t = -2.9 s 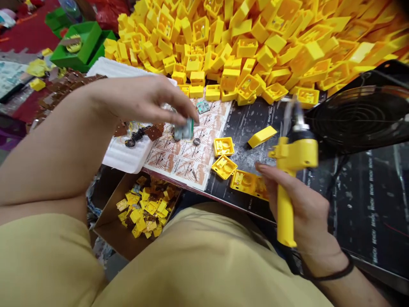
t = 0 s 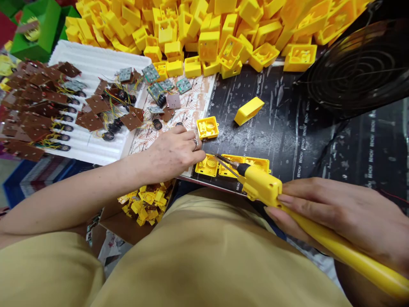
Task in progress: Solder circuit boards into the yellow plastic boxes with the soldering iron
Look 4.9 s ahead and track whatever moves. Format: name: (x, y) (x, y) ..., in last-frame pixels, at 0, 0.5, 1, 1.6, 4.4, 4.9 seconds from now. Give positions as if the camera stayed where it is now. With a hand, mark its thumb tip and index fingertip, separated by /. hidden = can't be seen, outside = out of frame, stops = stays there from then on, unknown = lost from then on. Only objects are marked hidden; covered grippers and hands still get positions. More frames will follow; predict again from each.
yellow soldering iron: (284, 203) (294, 204) (258, 175) (225, 148) hidden hidden
left hand: (198, 154)/(195, 158) (197, 154)/(193, 157) (197, 154)/(193, 158) (195, 162)/(195, 154) (199, 159)/(197, 162) (199, 162)/(198, 165)

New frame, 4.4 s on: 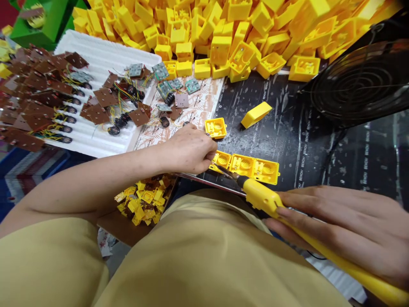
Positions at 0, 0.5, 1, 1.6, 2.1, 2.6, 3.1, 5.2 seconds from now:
yellow soldering iron: hidden hidden (297, 157) (285, 156) (283, 127) (295, 121) (316, 119) (317, 206)
yellow plastic box: (266, 171) (266, 171) (265, 170) (251, 169) stops
green circuit board with wires: (192, 85) (192, 85) (192, 83) hidden hidden (250, 138) (263, 132) hidden
left hand: (205, 158)/(203, 162) (205, 161)/(204, 164) (195, 88)/(189, 80) unknown

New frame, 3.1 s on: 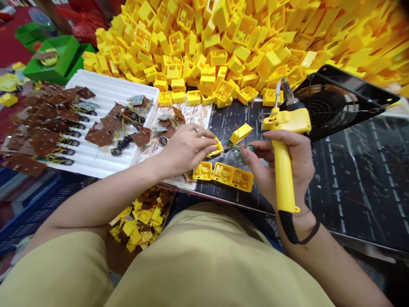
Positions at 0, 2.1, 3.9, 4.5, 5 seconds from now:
yellow soldering iron: (283, 141) (298, 210) hidden (293, 210) (304, 206)
left hand: (214, 142)/(215, 140) (209, 171)/(208, 174) (209, 163)/(208, 167) (215, 167)/(213, 170) (213, 169)/(211, 172)
right hand: (242, 153)/(262, 138) (297, 222)/(302, 209) unknown

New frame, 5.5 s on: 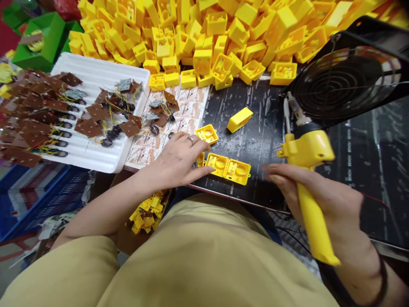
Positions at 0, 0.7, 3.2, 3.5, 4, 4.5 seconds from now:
yellow soldering iron: (307, 171) (259, 160) (292, 211) (278, 209) (297, 208) hidden
yellow plastic box: (238, 172) (229, 167) (238, 163) stops
left hand: (210, 169)/(206, 154) (165, 171)/(171, 152) (203, 159)/(202, 160) (205, 159)/(203, 161) (205, 159)/(202, 162) (205, 165)/(202, 168)
right hand: (264, 184)/(267, 172) (232, 179)/(235, 164) (276, 207)/(285, 198) (258, 203)/(268, 207) (281, 204)/(289, 210) unknown

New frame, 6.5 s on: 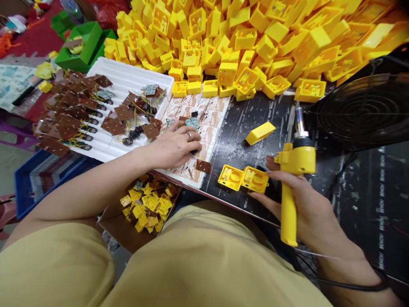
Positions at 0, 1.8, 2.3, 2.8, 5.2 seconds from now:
yellow soldering iron: (293, 173) (312, 183) (339, 209) (375, 244) (355, 231)
left hand: (188, 150)/(195, 147) (236, 169)/(231, 169) (241, 170)/(238, 173) (241, 172)/(236, 173) (234, 171)/(234, 172)
right hand: (255, 193)/(264, 174) (262, 196)/(280, 179) unknown

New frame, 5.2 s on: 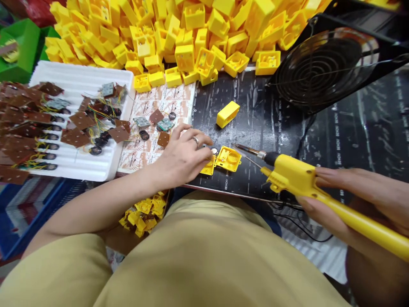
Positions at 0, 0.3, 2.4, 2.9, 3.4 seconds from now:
yellow soldering iron: (310, 188) (318, 191) (319, 189) (312, 164) (306, 137)
left hand: (206, 159)/(208, 159) (217, 149)/(216, 153) (217, 154)/(214, 156) (218, 155)/(214, 157) (217, 154)/(215, 151)
right hand: (296, 199)/(316, 168) (302, 201)/(327, 173) (301, 204)/(315, 172) unknown

